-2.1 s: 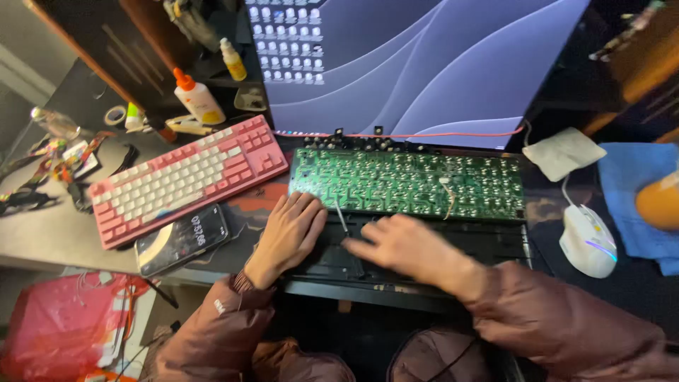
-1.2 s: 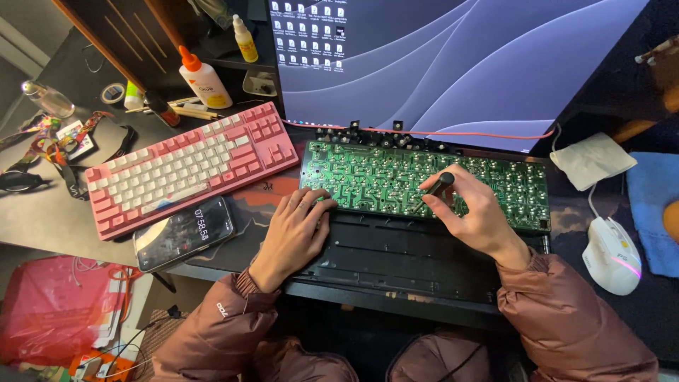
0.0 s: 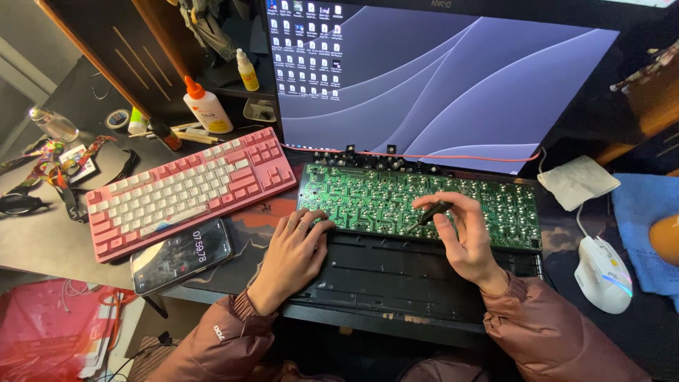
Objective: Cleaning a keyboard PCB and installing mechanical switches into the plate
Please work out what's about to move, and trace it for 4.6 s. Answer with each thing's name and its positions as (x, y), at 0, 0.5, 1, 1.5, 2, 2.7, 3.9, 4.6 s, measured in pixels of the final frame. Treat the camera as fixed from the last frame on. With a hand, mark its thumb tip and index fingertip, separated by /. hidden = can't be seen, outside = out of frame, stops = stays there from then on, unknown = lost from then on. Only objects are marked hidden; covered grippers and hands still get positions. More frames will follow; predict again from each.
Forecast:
black-handled screwdriver: (426, 218) (426, 219) (426, 220) (429, 216) (428, 216) (428, 209) (425, 216) (448, 207)
right hand: (437, 215)/(436, 196) (430, 220)/(435, 201) (434, 218)/(441, 200) (435, 216)/(447, 190) (438, 214)/(439, 194) (430, 216)/(441, 187) (431, 221)/(434, 193) (450, 209)/(465, 183)

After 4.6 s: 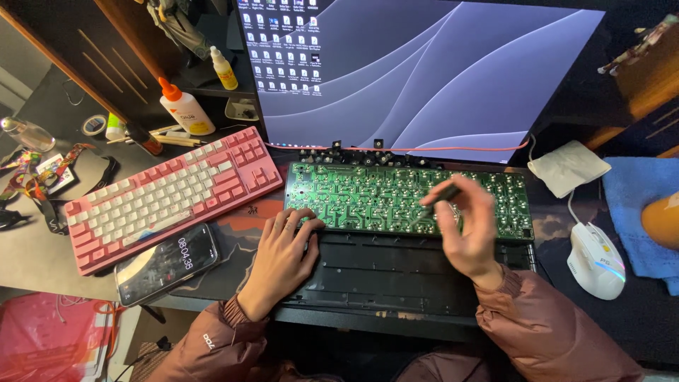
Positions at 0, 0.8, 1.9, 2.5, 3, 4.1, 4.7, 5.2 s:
black-handled screwdriver: (435, 202) (438, 207) (442, 212) (452, 209) stops
right hand: (438, 203)/(451, 177) (438, 206)/(443, 190) (465, 203)/(441, 195) (482, 198)/(450, 196) (481, 199)/(453, 204) (483, 193)/(455, 200) (491, 188)/(452, 208) (490, 189)/(452, 205)

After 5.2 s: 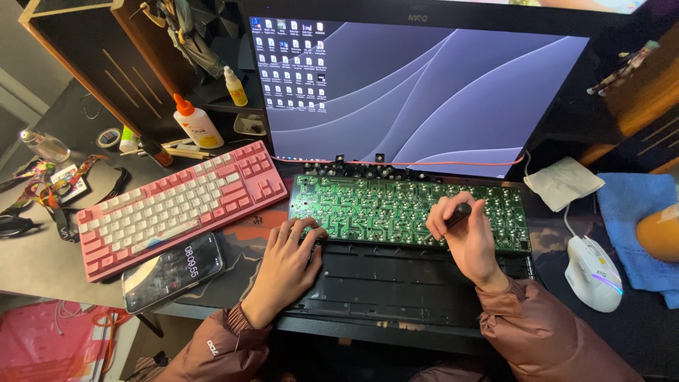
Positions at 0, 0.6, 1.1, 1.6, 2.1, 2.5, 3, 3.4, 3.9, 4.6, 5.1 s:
right hand: (487, 201)/(451, 216) (482, 202)/(447, 223) (487, 203)/(447, 220) (491, 206)/(449, 215) (484, 202)/(444, 217) (484, 203)/(447, 221) (474, 206)/(448, 213) (474, 204)/(452, 205) (472, 206)/(452, 206) (478, 201)/(442, 222) (480, 210)/(448, 215)

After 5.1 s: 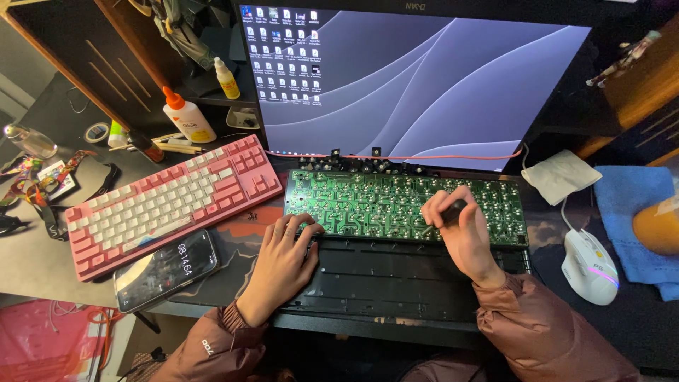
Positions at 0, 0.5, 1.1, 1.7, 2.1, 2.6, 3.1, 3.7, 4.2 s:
black-handled screwdriver: (446, 216) (444, 213) (455, 204) (468, 206) (478, 208) (467, 211) stops
right hand: (478, 206)/(446, 210) (475, 198)/(440, 213) (492, 185)/(458, 190) (502, 184)/(468, 189) (515, 188)/(480, 195) (496, 184)/(473, 194) (496, 183)/(481, 188) (499, 185)/(472, 191) (493, 188)/(474, 190)

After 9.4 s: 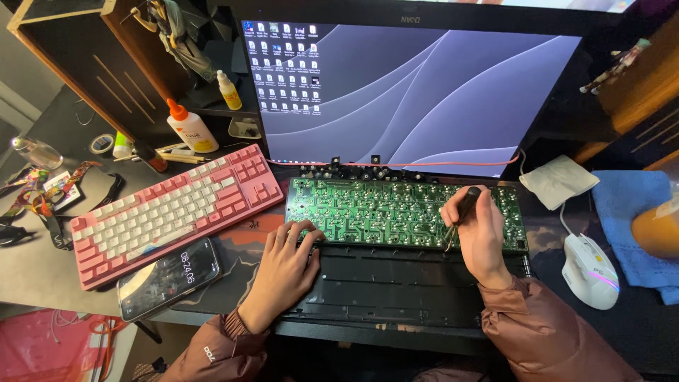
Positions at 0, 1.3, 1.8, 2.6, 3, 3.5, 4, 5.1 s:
black-handled screwdriver: (462, 213) (462, 215) (461, 214) (533, 204) (513, 210) (496, 213) stops
right hand: (485, 192)/(457, 202) (482, 194)/(466, 200) (478, 194)/(460, 199) (572, 179)/(540, 202) (532, 179)/(517, 208) (506, 189)/(498, 202) (523, 177)/(492, 198) (530, 180)/(491, 192)

